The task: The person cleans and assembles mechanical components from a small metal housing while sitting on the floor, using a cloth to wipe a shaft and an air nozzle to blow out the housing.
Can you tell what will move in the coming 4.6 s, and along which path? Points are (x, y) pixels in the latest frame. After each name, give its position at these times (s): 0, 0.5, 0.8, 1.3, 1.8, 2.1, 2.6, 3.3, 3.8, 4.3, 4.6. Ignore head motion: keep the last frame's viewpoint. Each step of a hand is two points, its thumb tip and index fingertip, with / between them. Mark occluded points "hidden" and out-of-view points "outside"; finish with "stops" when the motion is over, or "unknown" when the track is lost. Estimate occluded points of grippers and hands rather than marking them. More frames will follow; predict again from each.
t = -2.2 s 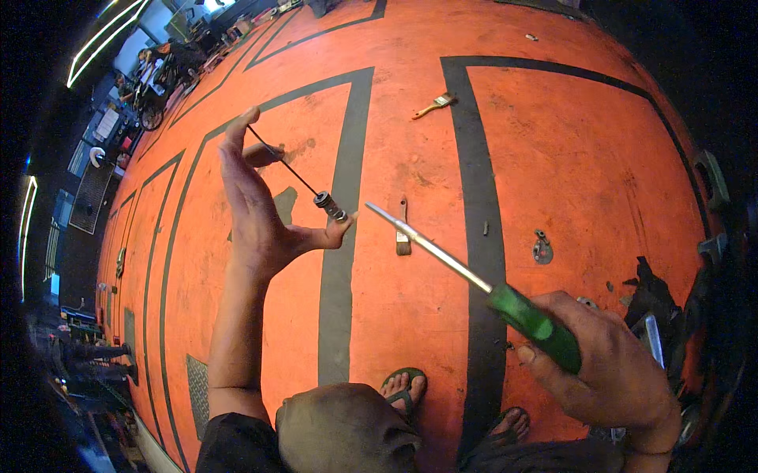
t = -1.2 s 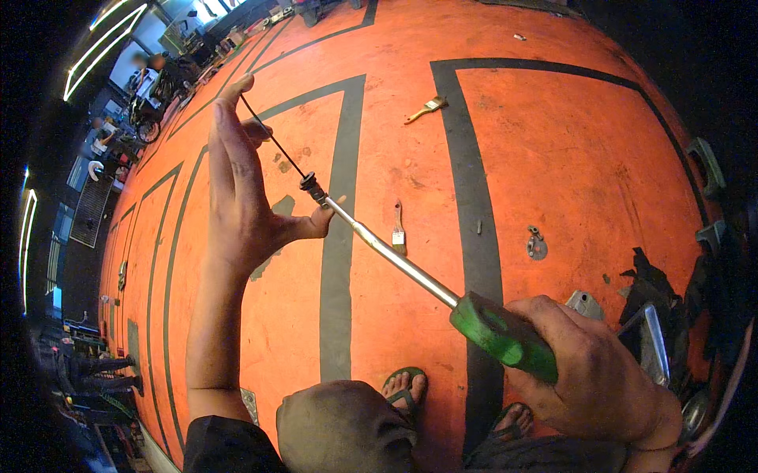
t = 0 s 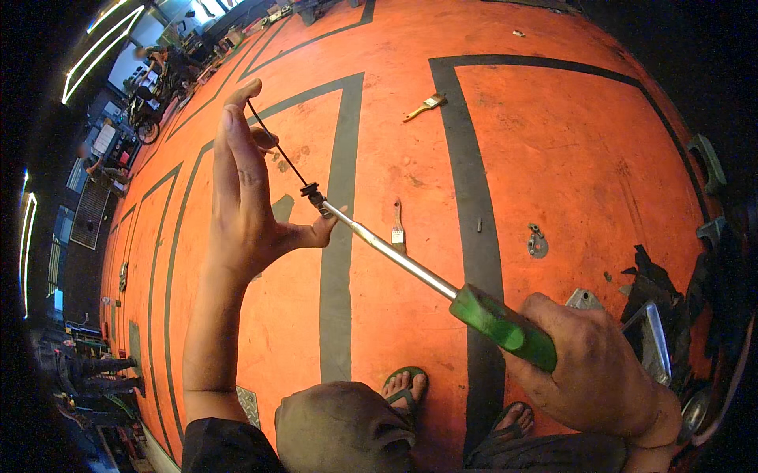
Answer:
green air blow gun: (476, 307) (479, 314) (473, 320) (493, 304) (489, 316) (478, 326) (479, 328) (548, 274) (617, 274) (562, 371) (560, 365)
thin metal rod with spring end: (302, 180) (292, 184) (298, 191) (301, 190) (306, 202) (294, 201) (306, 211) (322, 220) (394, 285) (404, 296) (407, 291)
left hand: (328, 217)/(250, 90) (323, 210)/(238, 98) (336, 217)/(238, 102) (336, 223)/(240, 105) (333, 233)/(257, 113) (330, 239)/(255, 123) (329, 247)/(263, 127) (340, 245)/(268, 124) (399, 303)/(371, 240) (406, 316)/(385, 262) (412, 311)/(386, 261)
right hand: (513, 350)/(527, 337) (510, 355)/(526, 344) (507, 351)/(525, 341) (519, 360)/(537, 345) (530, 365)/(547, 346) (524, 367)/(541, 346) (522, 364)/(537, 349) (534, 322)/(546, 286) (604, 312)/(603, 318) (556, 382)/(551, 395) (553, 374)/(552, 388)

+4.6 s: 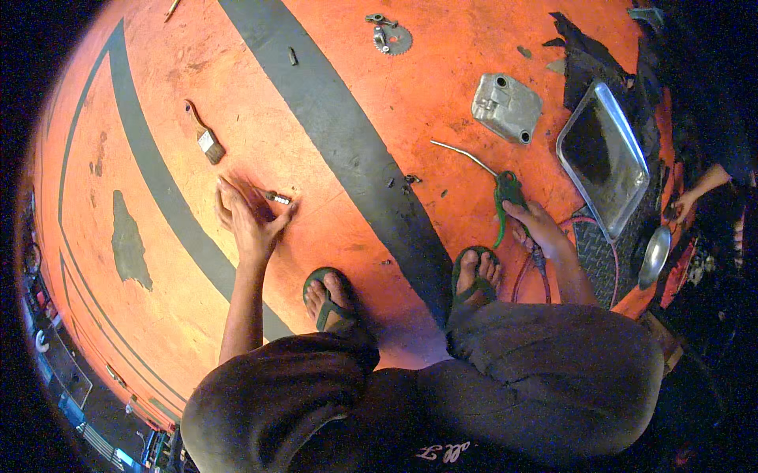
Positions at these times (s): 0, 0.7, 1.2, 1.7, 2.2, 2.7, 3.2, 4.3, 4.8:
green air blow gun: (508, 189) (511, 190) (507, 195) (515, 186) (504, 213) (445, 235) (446, 236) (449, 212) (454, 192)
bunch of small dark bolts: (410, 181) (410, 181) (416, 172) (378, 176) (329, 183) hidden hidden hidden hidden
left hand: (291, 207)/(223, 180) (377, 243)/(381, 225) (408, 190)/(414, 174) (408, 154)/(391, 154) (342, 152)/(350, 171) (356, 165)/(359, 198) (359, 173)/(363, 206) (368, 173)/(362, 204) (368, 172)/(365, 201)
right hand: (504, 205)/(510, 220) (508, 205)/(511, 222) (508, 206)/(505, 228) (515, 198)/(515, 223) (504, 245)/(509, 236) (476, 267)/(464, 232) (479, 262)/(476, 244) (471, 246)/(489, 229) (477, 230)/(486, 216)

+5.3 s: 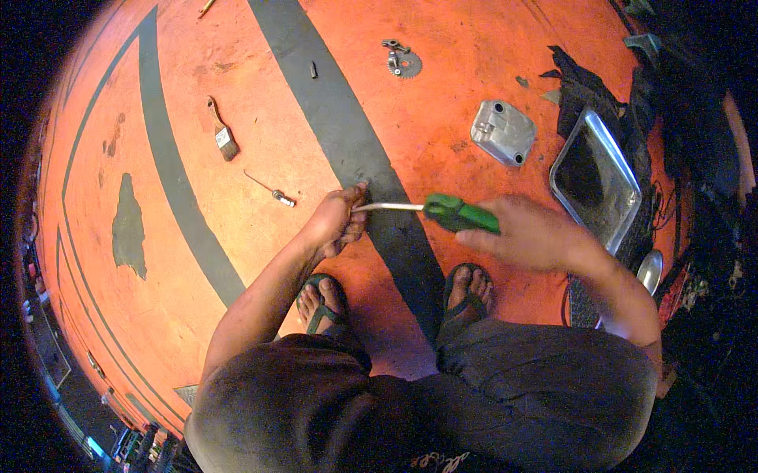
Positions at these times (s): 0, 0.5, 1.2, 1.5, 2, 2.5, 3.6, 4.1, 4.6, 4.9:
green air blow gun: (447, 212) (479, 197) (510, 206) (496, 230) (486, 224) (483, 220) (512, 229) (574, 225) (619, 187) (424, 188)
bunch of small dark bolts: hidden hidden (343, 216) (350, 226) (347, 226) (343, 216) hidden (264, 129) stops
square silver metal housing: (502, 132) (502, 132) (502, 132) (502, 132) (502, 132) (502, 132) (502, 132) (508, 139) (394, 108) (168, 271)
left hand: (362, 184)/(355, 207) (353, 183)/(347, 205) (337, 174)/(382, 183) (348, 190)/(385, 195) (347, 208)/(365, 205) (325, 191)/(383, 188) (271, 125)/(268, 109) (492, 158)/(523, 106) (422, 122)/(388, 73) (192, 277)/(149, 251)
right hand: (462, 248)/(481, 239) (484, 228)/(492, 231) (504, 233)/(514, 250) (490, 251)/(499, 266) (482, 245)/(492, 260) (478, 240)/(485, 253) (508, 247)/(505, 258) (560, 252)/(558, 230) (624, 222)/(588, 194) (443, 245)/(425, 190)

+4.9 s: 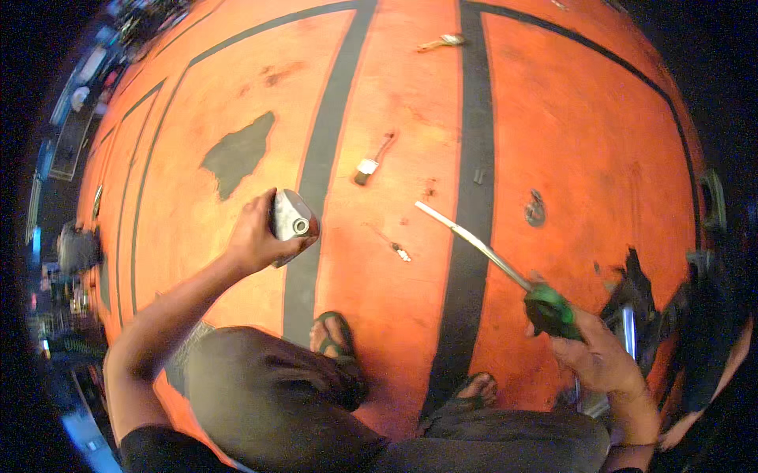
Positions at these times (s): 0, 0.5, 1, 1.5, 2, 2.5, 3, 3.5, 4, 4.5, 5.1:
green air blow gun: (548, 309) (303, 269) (286, 252) (269, 249) (286, 224) (283, 214) (293, 211) (294, 214) (285, 250) (286, 241) (287, 270)
square silver metal housing: (293, 220) (280, 235) stops
left hand: (313, 242)/(285, 191) (293, 249)/(259, 231) (294, 251)/(255, 237) stops
right hand: (550, 337)/(541, 309) (296, 277)/(329, 298) (281, 266)/(319, 281) (264, 255)/(299, 269) (279, 235)/(314, 257) (277, 216)/(302, 245) (286, 208)/(314, 242) (288, 213)/(318, 243) (279, 256)/(321, 268) (282, 246)/(321, 262) (282, 278)/(319, 288)

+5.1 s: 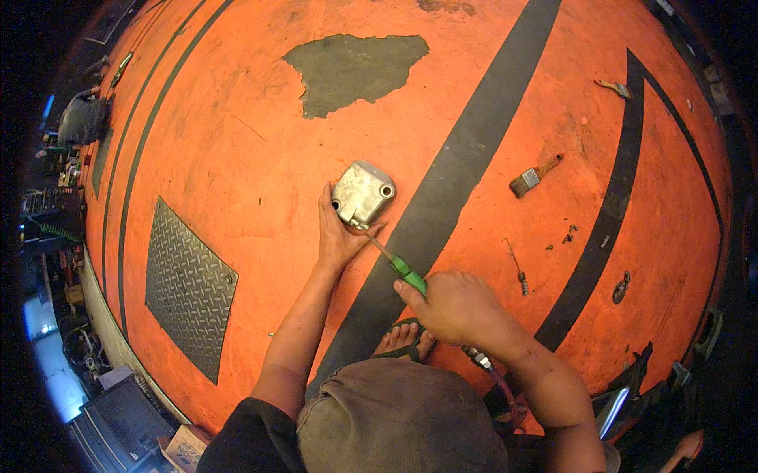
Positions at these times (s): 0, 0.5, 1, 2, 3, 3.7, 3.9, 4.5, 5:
green air blow gun: (404, 271) (398, 266) (431, 260) (431, 264) (411, 287) (427, 289) (437, 273) (448, 244) (410, 206)
square silver metal housing: (362, 195) (363, 195) (365, 195) (366, 196) (369, 197) (350, 190) (351, 189) (349, 187) (343, 172)
left hand: (384, 225)/(326, 183) (382, 226)/(326, 184) (384, 225)/(330, 184) (385, 223)/(334, 185) (383, 222)/(336, 187) (368, 211)/(321, 187) (367, 210)/(321, 185) (367, 213)/(321, 184) (362, 192)/(310, 159)
right hand: (401, 286)/(439, 306) (396, 285)/(432, 305) (427, 266)/(446, 303) (434, 263)/(439, 306) (422, 276)/(413, 314) (430, 290)/(419, 322) (436, 279)/(433, 311) (441, 254)/(448, 289) (408, 221)/(429, 253)

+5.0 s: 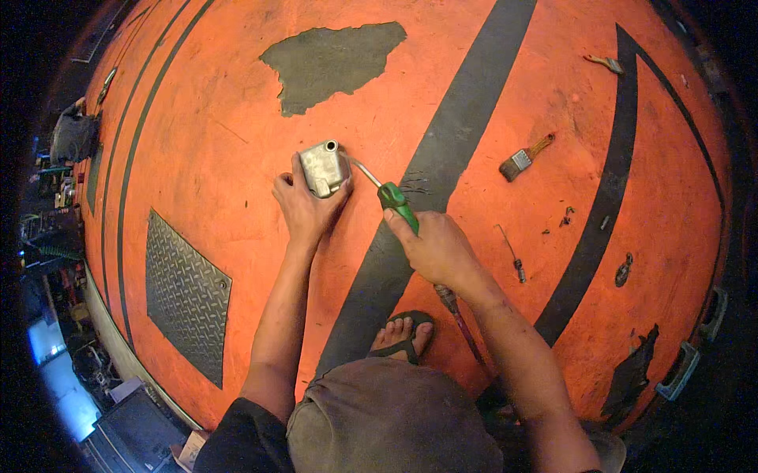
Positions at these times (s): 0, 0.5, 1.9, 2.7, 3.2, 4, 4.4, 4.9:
green air blow gun: (393, 199) (382, 193) (420, 225) (396, 230) (387, 242) (346, 255) (347, 247) (362, 230)
square silver metal housing: (324, 168) (327, 173) (330, 179) (317, 184) (309, 176) (274, 201) (297, 202) (313, 202)
left hand: (346, 187)/(290, 158) (352, 194)/(294, 155) (339, 199)/(295, 161) (302, 168)/(286, 195) (323, 182)/(300, 148) (248, 205)/(275, 180) (269, 204)/(300, 181) (281, 201)/(312, 180)
right hand: (391, 215)/(416, 246) (379, 212)/(404, 238) (417, 231)/(445, 269) (390, 254)/(424, 278) (388, 254)/(424, 276) (349, 277)/(400, 296) (347, 267)/(392, 285) (361, 250)/(400, 273)

